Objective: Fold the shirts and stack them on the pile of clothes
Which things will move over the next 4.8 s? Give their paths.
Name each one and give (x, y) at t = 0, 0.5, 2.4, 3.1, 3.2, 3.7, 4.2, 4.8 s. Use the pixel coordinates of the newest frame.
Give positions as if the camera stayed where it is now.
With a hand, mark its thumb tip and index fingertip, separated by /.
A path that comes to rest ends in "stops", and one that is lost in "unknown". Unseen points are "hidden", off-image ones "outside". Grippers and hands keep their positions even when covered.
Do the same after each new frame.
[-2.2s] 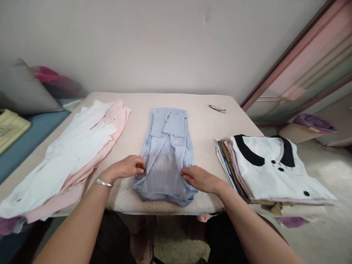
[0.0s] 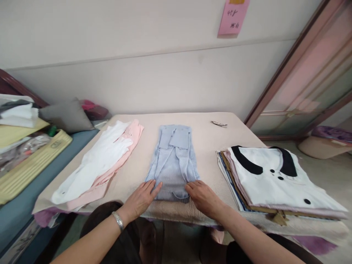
light blue ribbed collared shirt: (174, 163) (174, 162) (173, 179) (176, 163) stops
left hand: (147, 194)/(162, 184) (149, 192)/(156, 188) (156, 182)/(149, 185) (160, 139)/(160, 140) (154, 141)/(155, 141) (158, 149)/(157, 151) (157, 149)/(155, 152) (157, 146)/(156, 144)
right hand: (194, 193)/(187, 191) (194, 193)/(180, 185) (189, 177)/(200, 183) (185, 136)/(186, 140) (190, 136)/(191, 139) (193, 149)/(196, 153) (190, 148)/(192, 151) (193, 147)/(194, 146)

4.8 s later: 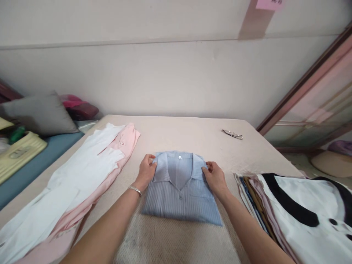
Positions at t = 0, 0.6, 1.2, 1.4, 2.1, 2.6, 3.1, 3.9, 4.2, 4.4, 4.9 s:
light blue ribbed collared shirt: (180, 187) (181, 185) (183, 192) (183, 191) (184, 188) (190, 189) (282, 256) outside outside outside outside
left hand: (156, 162)/(155, 159) (171, 167)/(167, 156) (170, 185)/(167, 171) (162, 180)/(161, 169) (156, 178)/(152, 180) (159, 177)/(157, 176) (167, 179)/(164, 174) (338, 233)/(298, 210) outside/(289, 215) (314, 231)/(274, 196) (314, 213)/(286, 184)
right hand: (204, 166)/(204, 164) (191, 170)/(197, 160) (176, 194)/(182, 177) (177, 193)/(182, 177) (205, 186)/(207, 187) (203, 182)/(202, 183) (215, 185)/(211, 183) outside outside outside (311, 187)/(318, 180)

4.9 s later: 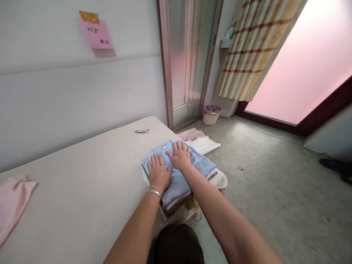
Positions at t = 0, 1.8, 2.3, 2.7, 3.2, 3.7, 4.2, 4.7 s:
light blue ribbed collared shirt: (177, 169) (134, 196) stops
left hand: (171, 166)/(160, 157) outside unknown

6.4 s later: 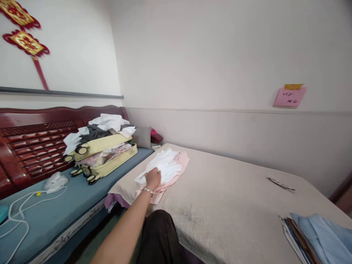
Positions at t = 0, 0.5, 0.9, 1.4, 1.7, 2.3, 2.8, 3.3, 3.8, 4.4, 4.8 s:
white shirt: (161, 166) (194, 193) (194, 183) (197, 183) (216, 196) (222, 198) (222, 199) (221, 205) (221, 202) (220, 203) (218, 201)
left hand: (160, 171)/(161, 175) (228, 221)/(222, 221) (206, 183)/(202, 185) (205, 176)/(209, 178) (211, 184)/(212, 184) (215, 218)/(219, 221) (196, 181)/(193, 181) (203, 188)/(199, 191) (205, 197)/(204, 192) (204, 193)/(199, 193) (199, 187)/(194, 186)

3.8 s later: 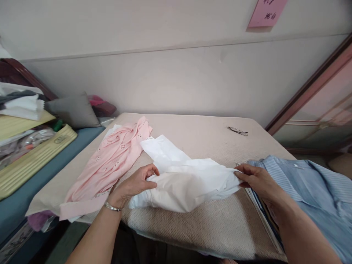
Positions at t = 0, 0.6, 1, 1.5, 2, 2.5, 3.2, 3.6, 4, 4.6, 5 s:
white shirt: (183, 178) (182, 178) (181, 176) (176, 176) (172, 173) (173, 175) (180, 181) (179, 183) (178, 181) stops
left hand: (159, 186)/(159, 176) (159, 178)/(154, 178) (154, 170)/(147, 171) (167, 165)/(167, 155) (183, 181)/(177, 185) (178, 185)/(184, 174) (178, 212)/(192, 206) (176, 215)/(190, 210) (181, 204)/(185, 199) (179, 202)/(180, 198) (179, 191)/(179, 199)
right hand: (232, 173)/(235, 173) (231, 169)/(235, 178) (231, 173)/(236, 179) (220, 179)/(215, 183) (207, 189)/(202, 194) (208, 184)/(204, 188) (199, 179)/(198, 188) (194, 188)/(191, 185) (204, 182)/(197, 173) (203, 175)/(198, 170) (201, 177)/(196, 170)

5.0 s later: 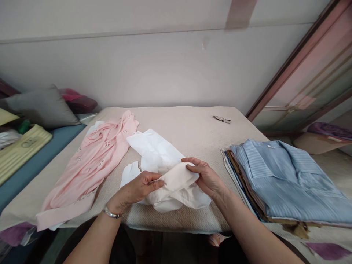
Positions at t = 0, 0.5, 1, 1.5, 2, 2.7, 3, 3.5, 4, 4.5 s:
white shirt: (164, 172) (162, 171) (162, 168) (163, 168) (164, 168) (171, 170) stops
left hand: (166, 182)/(168, 190) (160, 172)/(166, 171) (162, 174)/(168, 172) (157, 167)/(163, 164) (157, 169)/(159, 159) (147, 171)/(148, 168) (142, 178)/(143, 176) (146, 176)/(141, 175) (145, 170)/(144, 174) (140, 168)/(139, 169)
right hand: (187, 166)/(183, 160) (190, 168)/(186, 163) (185, 177)/(181, 181) (176, 186)/(180, 176) (186, 175)/(185, 180) (209, 157)/(213, 166) (211, 158)/(214, 166) stops

